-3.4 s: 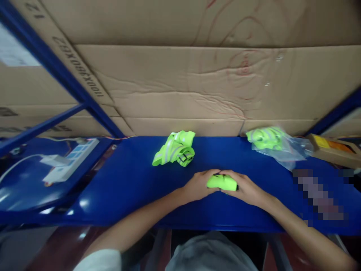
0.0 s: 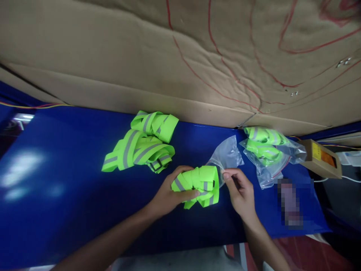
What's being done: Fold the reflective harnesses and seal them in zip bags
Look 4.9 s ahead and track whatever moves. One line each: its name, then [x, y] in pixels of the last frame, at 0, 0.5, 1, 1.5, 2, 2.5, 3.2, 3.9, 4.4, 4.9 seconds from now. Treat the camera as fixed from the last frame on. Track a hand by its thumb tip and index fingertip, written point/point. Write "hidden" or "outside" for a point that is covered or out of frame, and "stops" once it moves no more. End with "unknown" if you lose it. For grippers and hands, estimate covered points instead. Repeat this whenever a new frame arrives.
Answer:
neon green reflective harness: [197, 185] [192, 183] [186, 174] [190, 181] [188, 174] [191, 175] [203, 168] [206, 168] [212, 199] [193, 195]
clear zip bag: [226, 157] [219, 159] [215, 156] [218, 162] [212, 155] [211, 156] [206, 159] [205, 170] [216, 199] [193, 190]
left hand: [201, 194]/[195, 174] [198, 189]/[190, 173] [191, 179]/[186, 163] [192, 183]/[197, 175] [191, 177]/[188, 168] [193, 180]/[188, 170] [194, 190]/[193, 172] [202, 199]/[199, 200] [199, 232]/[194, 188] [188, 171]/[188, 173]
right hand: [222, 177]/[219, 177] [216, 189]/[212, 187] [207, 194]/[207, 185] [209, 193]/[208, 188] [196, 199]/[200, 191] [198, 198]/[196, 192] [204, 188]/[209, 185] [210, 184]/[214, 193] [212, 195]/[218, 192] [213, 177]/[212, 172]

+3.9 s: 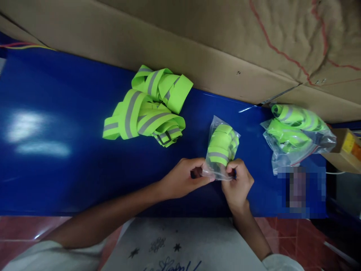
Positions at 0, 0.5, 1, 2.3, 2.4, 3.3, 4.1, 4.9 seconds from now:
neon green reflective harness: [222, 147] [229, 181] [206, 174] [206, 178] [208, 181] [206, 189] [207, 182] [210, 187]
clear zip bag: [221, 149] [233, 182] [207, 169] [207, 174] [208, 177] [207, 185] [208, 178] [210, 182]
left hand: [216, 179]/[211, 179] [214, 213]/[216, 171] [204, 149]/[202, 150] [205, 150]/[201, 154] [206, 153]/[203, 158] [209, 162]/[204, 165] [205, 151]/[202, 154] [207, 160]/[206, 161]
right hand: [224, 165]/[229, 174] [231, 178]/[235, 174] [230, 158]/[229, 153] [230, 161]/[227, 153] [228, 164]/[223, 156] [234, 174]/[233, 173] [234, 165]/[235, 168] [225, 166]/[224, 165]

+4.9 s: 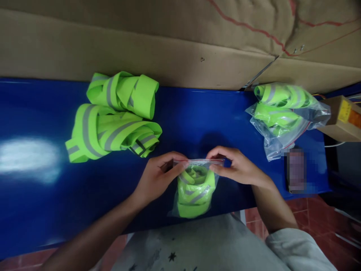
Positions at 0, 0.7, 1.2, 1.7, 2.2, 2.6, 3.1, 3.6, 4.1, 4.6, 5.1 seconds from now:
neon green reflective harness: [195, 192] [198, 193] [200, 194] [192, 194] [193, 199] [201, 195] [207, 166] [281, 113] [330, 98] stops
clear zip bag: [195, 187] [198, 188] [199, 190] [193, 189] [192, 194] [200, 189] [206, 160] [275, 116] [328, 104] stops
clear zip bag: [281, 144] [281, 144] [281, 144] [281, 144] [281, 144] [281, 144] [281, 144] [281, 144] [281, 144] [279, 144] [327, 151]
left hand: [188, 164]/[189, 164] [189, 164]/[190, 162] [190, 167]/[192, 167] [189, 165]/[188, 168] [188, 169]/[187, 174] [182, 164]/[191, 165] [193, 174]/[182, 149] [179, 167]/[188, 146] [183, 165]/[187, 159] [186, 162]/[186, 157] [190, 165]/[190, 157]
right hand: [209, 166]/[210, 165] [205, 166]/[206, 166] [203, 167]/[201, 167] [212, 165]/[211, 164] [210, 171]/[207, 165] [221, 168]/[217, 167] [259, 145]/[231, 141] [296, 126]/[275, 118] [329, 138]/[312, 128] [266, 156]/[266, 147] outside

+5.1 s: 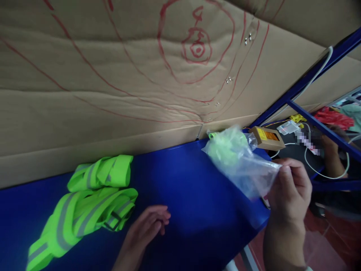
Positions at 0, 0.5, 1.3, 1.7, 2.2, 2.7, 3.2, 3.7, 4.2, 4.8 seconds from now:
clear zip bag: [245, 167] [184, 213] [179, 184] [180, 189] [190, 207] [176, 241] [175, 245] [174, 244] [178, 241] [177, 239]
left hand: [162, 217]/[165, 209] [155, 210]/[158, 212] [160, 210]/[159, 210] [159, 210]/[160, 205] [150, 210]/[151, 198] [164, 216]/[164, 216] [170, 219]/[171, 219] [168, 218]/[171, 220] [169, 220]/[172, 223] [165, 225]/[173, 222]
right hand: [279, 166]/[275, 166] [199, 179]/[196, 182] [201, 179]/[201, 180] [203, 181]/[202, 180] [205, 182]/[206, 184] [189, 206]/[185, 201] [182, 219]/[172, 212] [182, 217]/[182, 217] [185, 214]/[188, 216] [185, 222]/[185, 222]

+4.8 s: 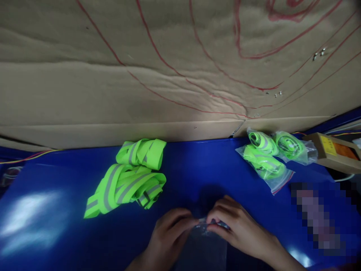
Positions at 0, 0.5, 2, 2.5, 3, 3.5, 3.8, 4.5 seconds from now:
clear zip bag: [202, 245] [200, 245] [195, 256] [196, 258] [195, 259] [275, 154] [265, 158] [265, 158]
neon green reflective harness with black buckles: [126, 188] [126, 188] [126, 188] [126, 188] [126, 188] [126, 188] [135, 187] [187, 250]
left hand: [190, 222]/[198, 223] [191, 224]/[198, 223] [194, 224]/[199, 230] [195, 228]/[202, 231] [197, 231]/[204, 232] [182, 215]/[186, 200] [153, 189]/[135, 168] [202, 246]/[192, 207]
right hand: [209, 226]/[210, 226] [212, 222]/[211, 224] [213, 217]/[211, 220] [212, 217]/[211, 221] [209, 217]/[210, 224] [316, 168]/[306, 168] unknown

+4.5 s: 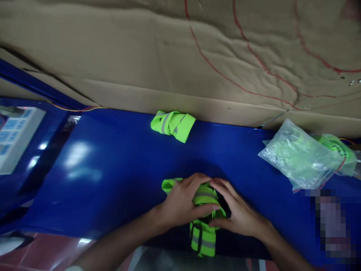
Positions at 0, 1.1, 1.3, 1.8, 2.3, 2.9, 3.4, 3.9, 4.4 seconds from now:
neon green reflective harness with black buckles: [200, 211] [221, 185] [219, 184] [183, 173] [184, 174] [185, 173] [183, 172] [183, 172] [187, 169]
left hand: [219, 210]/[213, 180] [218, 230]/[225, 200] [217, 210]/[219, 195] [213, 196]/[219, 184] [208, 184]/[214, 170] [198, 176]/[206, 168] [213, 196]/[209, 189] [211, 202]/[215, 196] [207, 192]/[212, 187]
right hand: [210, 225]/[209, 183] [233, 201]/[227, 198] [227, 207]/[223, 199] [224, 214]/[222, 218] [220, 213]/[215, 203] [223, 208]/[225, 200] [230, 195]/[224, 181] [235, 198]/[232, 183] [246, 193]/[245, 179]

